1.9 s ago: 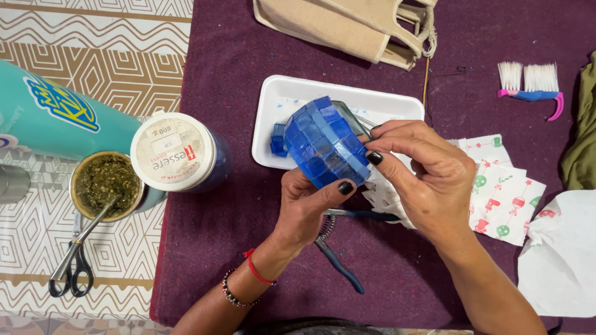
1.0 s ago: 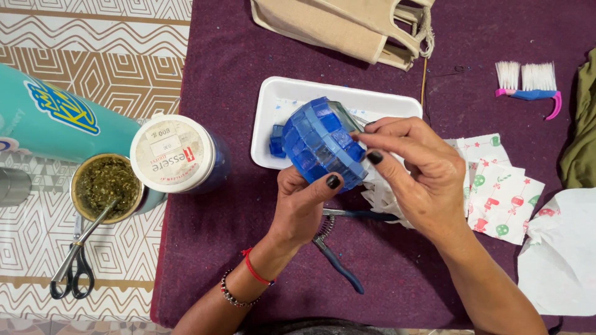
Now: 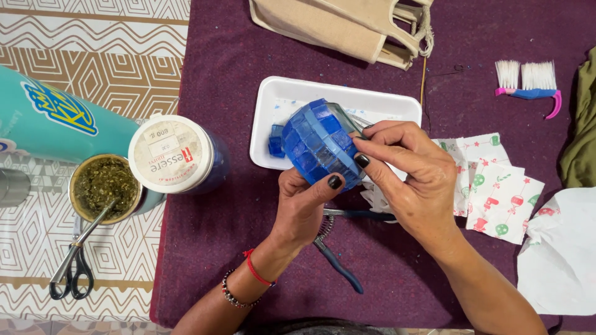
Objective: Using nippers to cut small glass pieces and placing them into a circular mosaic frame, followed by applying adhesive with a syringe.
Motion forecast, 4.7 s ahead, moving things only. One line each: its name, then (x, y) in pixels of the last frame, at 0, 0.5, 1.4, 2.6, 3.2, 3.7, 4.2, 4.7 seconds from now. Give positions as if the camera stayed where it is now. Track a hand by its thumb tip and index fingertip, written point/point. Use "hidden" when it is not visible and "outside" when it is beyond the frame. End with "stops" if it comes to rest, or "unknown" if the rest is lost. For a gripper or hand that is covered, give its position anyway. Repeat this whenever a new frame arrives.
blue mosaic glass bowl: (324, 145) (324, 145) (324, 145) (328, 154) (328, 157) (328, 155) (329, 154) (338, 159)
left hand: (339, 178)/(344, 164) (333, 175)/(345, 150) (346, 182)/(351, 159) (332, 176)/(346, 158) (333, 182)/(338, 179) (341, 186)/(345, 179) (344, 188)/(349, 178) (349, 197)/(353, 192)
right hand: (360, 156)/(355, 141) (369, 150)/(365, 141) (361, 158)/(363, 153) (378, 165)/(367, 157) (362, 183)/(354, 173) (369, 169)/(361, 160) (366, 170)/(358, 163) (387, 162)/(377, 148)

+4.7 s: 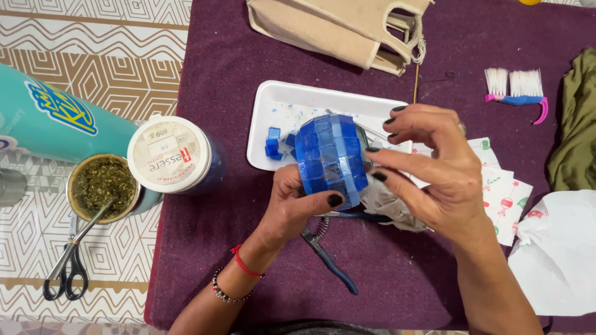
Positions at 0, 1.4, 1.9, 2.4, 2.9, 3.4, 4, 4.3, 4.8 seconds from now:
left hand: (342, 197)/(346, 192) (326, 190)/(339, 178) (330, 192)/(350, 165) (332, 189)/(336, 182) (332, 186)/(323, 193) (333, 186)/(337, 178) (342, 200)/(339, 202) (350, 208)/(340, 212) (356, 213)/(339, 217)
right hand: (378, 163)/(369, 149) (359, 191)/(353, 185) (364, 182)/(360, 177) (353, 195)/(355, 177) (361, 190)/(352, 174) (362, 171)/(360, 155) (379, 174)/(372, 144) (395, 168)/(362, 154) (396, 169)/(370, 143)

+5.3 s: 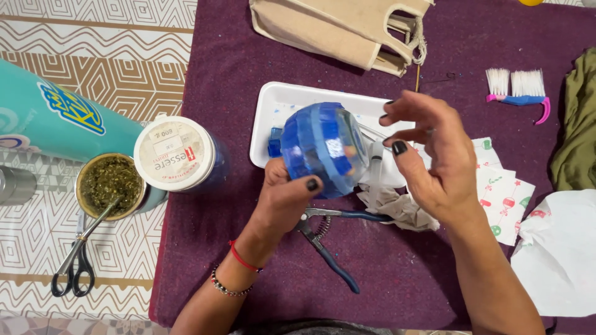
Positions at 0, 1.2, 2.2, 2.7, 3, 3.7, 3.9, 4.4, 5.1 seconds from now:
blue mosaic glass bowl: (324, 150) (326, 143) (315, 115) (319, 138) (319, 145) (317, 149) (315, 152) (315, 151) (309, 152)
left hand: (321, 183)/(342, 158) (312, 145)/(323, 120) (303, 131)/(298, 106) (313, 159)/(305, 136) (327, 172)/(313, 147) (344, 192)/(329, 154) (339, 195)/(331, 149) (316, 225)/(308, 187) (270, 154)/(270, 118)
right hand: (401, 143)/(407, 98) (355, 170)/(353, 122) (374, 142)/(372, 125) (379, 136)/(367, 126) (378, 122)/(360, 115) (340, 204)/(337, 123) (324, 198)/(328, 131) (330, 180)/(335, 132) (314, 186)/(322, 155)

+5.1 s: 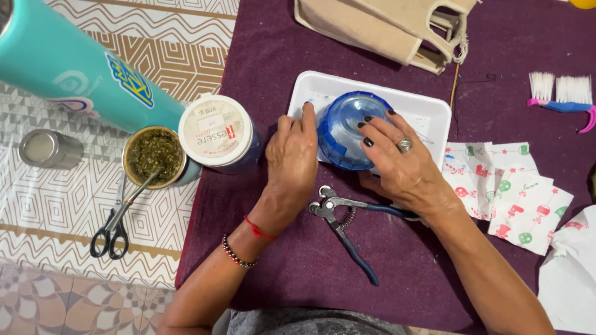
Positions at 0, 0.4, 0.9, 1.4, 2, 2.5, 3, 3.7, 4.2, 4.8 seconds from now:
blue mosaic glass bowl: (356, 130) (359, 130) (382, 129) stops
blue-handled wheeled nippers: (346, 220) (346, 220) (347, 221) (379, 207) (480, 158) (480, 174) (442, 173) (447, 185) (430, 194) (427, 188)
small blue glass tile: hidden hidden (348, 138) (349, 119) (399, 105) (397, 107) (395, 109) (407, 130) stops
left hand: (302, 141)/(306, 105) (305, 135)/(313, 118) (343, 146)/(347, 128) (345, 134)/(345, 121) (405, 112)/(404, 98) (454, 158)/(457, 150) (402, 117)/(404, 97) (405, 141)/(416, 124) (401, 139)/(412, 128) (401, 131)/(412, 121)
right hand: (347, 172)/(359, 141) (356, 178)/(352, 143) (345, 260)/(361, 200) (385, 236)/(366, 205) (429, 164)/(411, 150) (449, 222)/(384, 177) (416, 234)/(383, 196) (421, 229)/(400, 204) (410, 242)/(389, 210) (402, 235)/(385, 204)

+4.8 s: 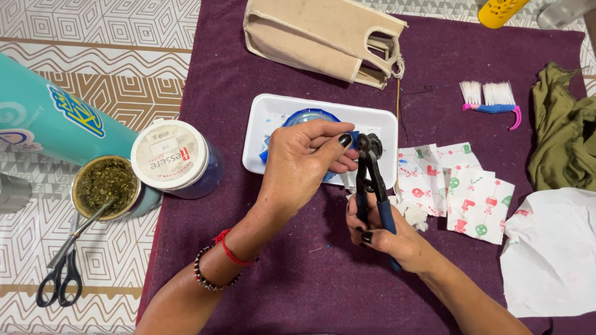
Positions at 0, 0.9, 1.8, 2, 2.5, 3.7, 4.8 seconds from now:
right hand: (363, 240)/(344, 212) (362, 243)/(343, 215) (360, 243)/(344, 218) (359, 243)/(344, 220) (362, 247)/(353, 226) stops

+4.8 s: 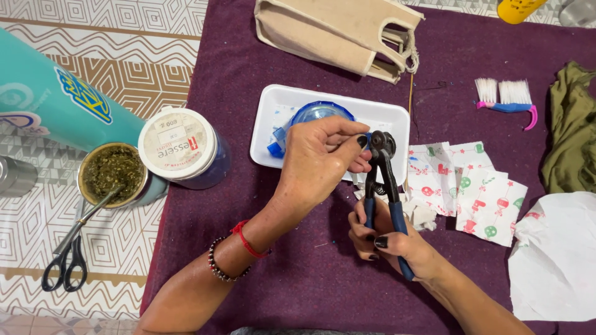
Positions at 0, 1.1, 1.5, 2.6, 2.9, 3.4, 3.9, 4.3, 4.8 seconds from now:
blue-handled wheeled nippers: (384, 190) (380, 192) (381, 193) (382, 189) (389, 184) (384, 190) (384, 192) (388, 187) (392, 181)
left hand: (357, 143)/(369, 133) (357, 147)/(371, 141) (357, 148)/(372, 140) (358, 145)/(372, 136) (362, 141)/(364, 126) (362, 145)/(371, 138) (360, 147)/(371, 142) (369, 146)/(375, 139) (361, 148)/(371, 125)
right hand: (376, 244)/(365, 224) (373, 242)/(366, 228) (374, 243)/(366, 228) (371, 244)/(371, 228) (382, 238)/(373, 220) (376, 248)/(363, 223) (378, 247)/(367, 227) (375, 238)/(374, 228) (385, 232)/(373, 218)

